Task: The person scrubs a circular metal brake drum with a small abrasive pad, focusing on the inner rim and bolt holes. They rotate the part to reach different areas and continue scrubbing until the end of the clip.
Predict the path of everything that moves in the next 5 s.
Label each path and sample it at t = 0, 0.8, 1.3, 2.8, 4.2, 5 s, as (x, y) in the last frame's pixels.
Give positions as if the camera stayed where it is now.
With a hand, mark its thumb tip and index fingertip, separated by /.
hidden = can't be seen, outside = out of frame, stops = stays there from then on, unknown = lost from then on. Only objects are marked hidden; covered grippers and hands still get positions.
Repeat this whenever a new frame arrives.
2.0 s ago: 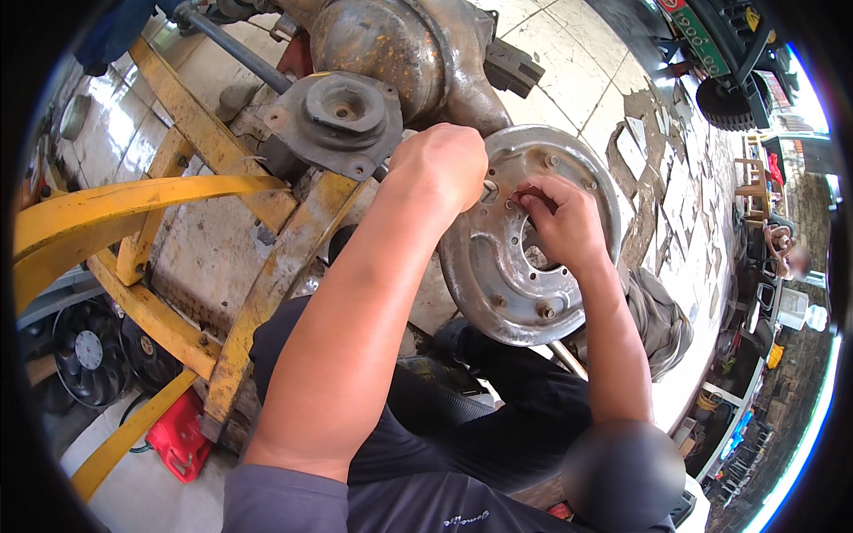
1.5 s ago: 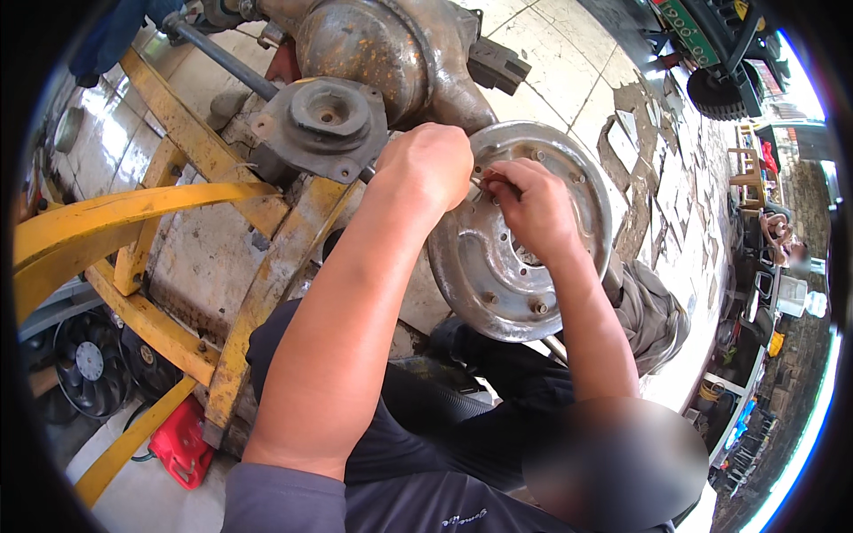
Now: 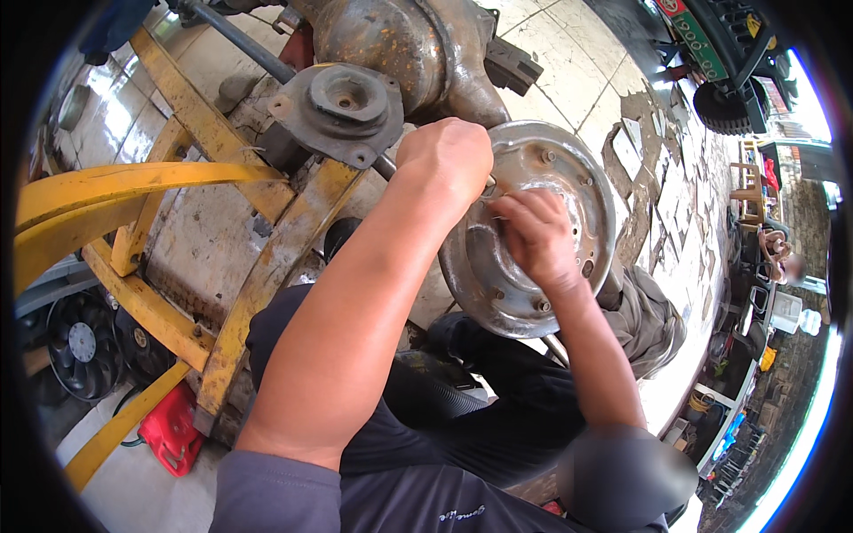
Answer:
small piece of sandpaper: (500, 213) (514, 230) (517, 227) (522, 224) (511, 234) (505, 239)
right hand: (517, 220)/(504, 205) (522, 200)/(528, 197) (524, 195)/(527, 195) stops

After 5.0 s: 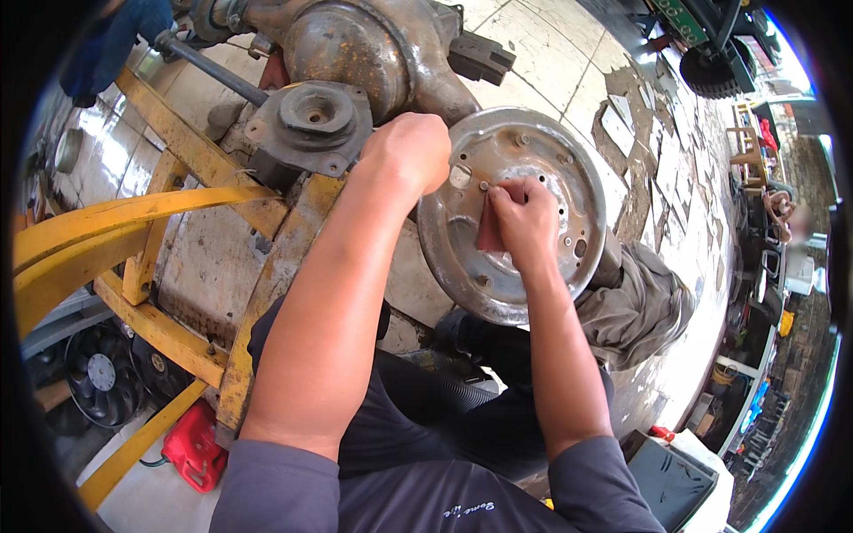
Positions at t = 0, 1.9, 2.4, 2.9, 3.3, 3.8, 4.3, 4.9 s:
small piece of sandpaper: (492, 225) (544, 147) (546, 143) (549, 160) (539, 143) (550, 165) (570, 145) (554, 151)
left hand: (419, 162)/(422, 162) (430, 172)/(421, 152) (439, 171)/(423, 142) (437, 172)/(424, 142) (437, 171)/(425, 141) (437, 169)/(422, 149) (432, 172)/(423, 161) (441, 172)/(426, 147)
right hand: (500, 182)/(504, 181) (516, 167)/(528, 143) (517, 157)/(530, 137) (517, 164)/(529, 142) (517, 157)/(532, 138) (515, 164)/(529, 144) (562, 158)/(569, 144) (515, 163)/(533, 140)

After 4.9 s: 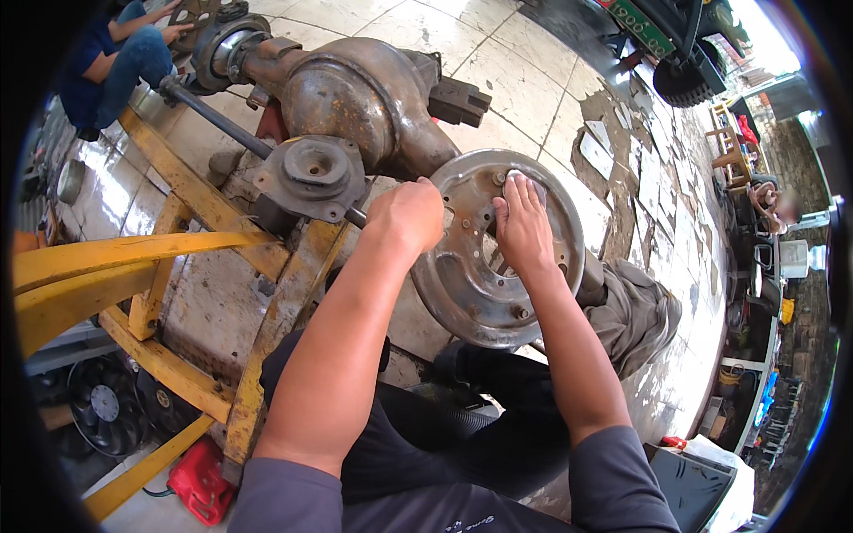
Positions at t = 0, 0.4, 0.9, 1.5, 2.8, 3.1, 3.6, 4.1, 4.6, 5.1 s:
right hand: (495, 203)/(511, 179) (497, 205)/(508, 182) (496, 205)/(507, 182) (497, 205)/(509, 181) (499, 204)/(509, 182) (497, 200)/(509, 180) (497, 204)/(507, 185) (498, 200)/(507, 183) (526, 202)/(528, 188) (500, 200)/(514, 182)

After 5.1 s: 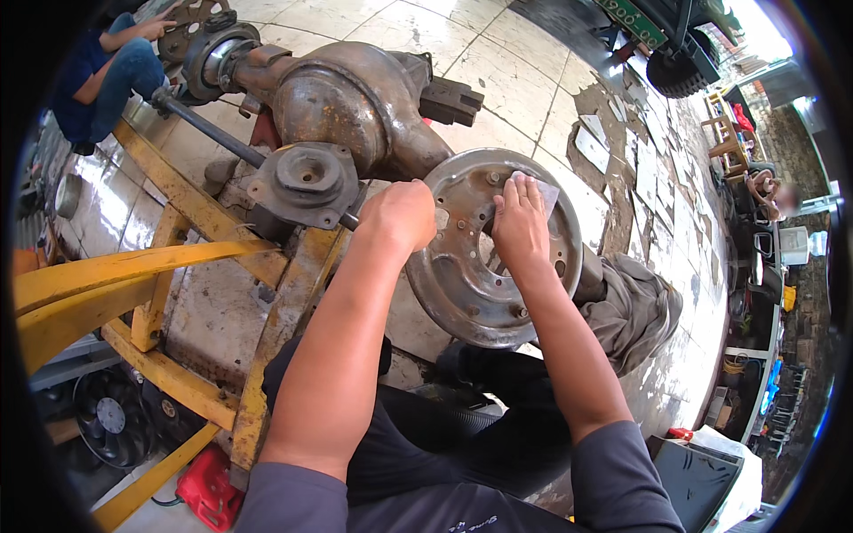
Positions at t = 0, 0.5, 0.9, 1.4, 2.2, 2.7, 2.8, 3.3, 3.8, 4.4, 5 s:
small piece of sandpaper: (541, 193) (519, 185) (524, 188) (531, 191) (530, 192) (527, 184) (531, 195) (536, 197) (523, 176) (531, 184) (516, 212)
right hand: (497, 198)/(510, 180) (499, 199)/(506, 181) (500, 197)/(504, 180) (501, 200)/(504, 182) (503, 205)/(504, 186) (505, 200)/(508, 181) (504, 204)/(506, 185) (510, 200)/(509, 187) (537, 176)/(541, 163) (511, 211)/(517, 191) (519, 241)/(520, 215)

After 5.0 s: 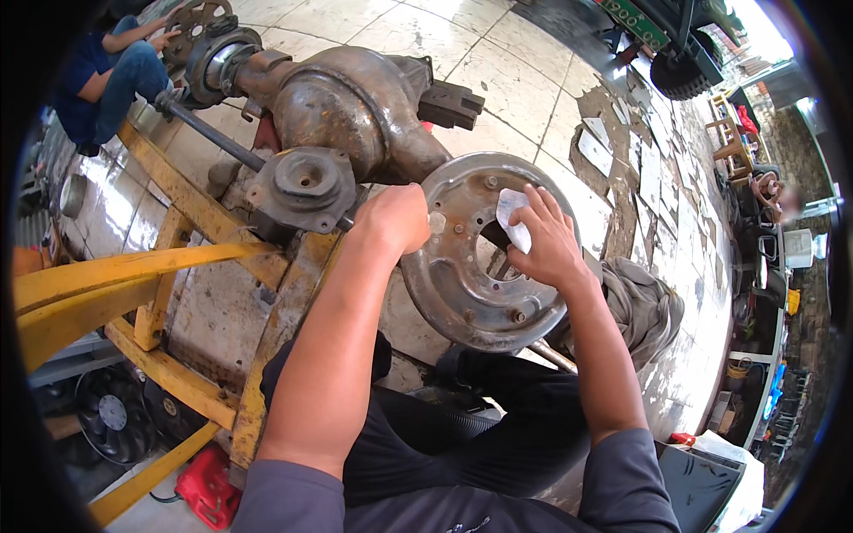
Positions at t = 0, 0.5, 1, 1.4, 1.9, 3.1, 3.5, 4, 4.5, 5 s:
round metal brake plate: (490, 252) (491, 251) (491, 252) (491, 251) (490, 252) (490, 251) (490, 253) (484, 248) (482, 256) (458, 253)
small piece of sandpaper: (513, 216) (534, 202) (544, 213) (533, 203) (523, 196) (522, 199) (525, 200) (549, 256) (597, 237) (609, 246)
left hand: (422, 220)/(406, 213) (421, 224)/(405, 204) (425, 227)/(408, 204) (426, 227)/(407, 200) (424, 226)/(406, 202) (421, 225)/(405, 202) (420, 222)/(405, 203) (420, 191)/(403, 180) (440, 178)/(420, 157) (475, 172)/(450, 164)
right hand: (516, 245)/(517, 219) (543, 209)/(537, 187) (545, 218)/(545, 199) (535, 206)/(529, 198) (530, 201)/(522, 192) (532, 204)/(523, 196) (533, 201)/(527, 190) (545, 265)/(559, 249) (594, 240)/(600, 240) (610, 247)/(608, 255)

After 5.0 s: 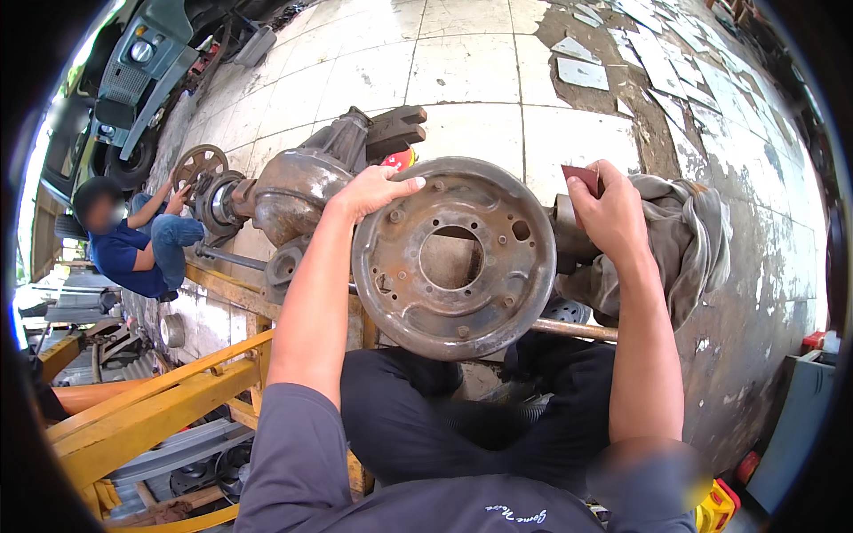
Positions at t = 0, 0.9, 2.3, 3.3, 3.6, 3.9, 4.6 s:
round metal brake plate: (453, 257) (388, 226) (360, 254) (363, 264) (366, 256) (360, 245) (352, 245)
small piece of sandpaper: (581, 179) (579, 154) (392, 205) (402, 194) (413, 160) (400, 175) (386, 170)
left hand: (423, 183)/(411, 185) (337, 161)/(306, 157) (317, 248)/(349, 202) (314, 252)/(346, 207) (325, 261)/(355, 195) (313, 263)/(340, 201) (317, 262)/(337, 207)
right hand: (578, 181)/(590, 188) (567, 157)/(572, 156) (415, 236)/(381, 174) (421, 222)/(396, 170) (432, 203)/(413, 141) (428, 213)/(398, 149) (405, 197)/(397, 141)

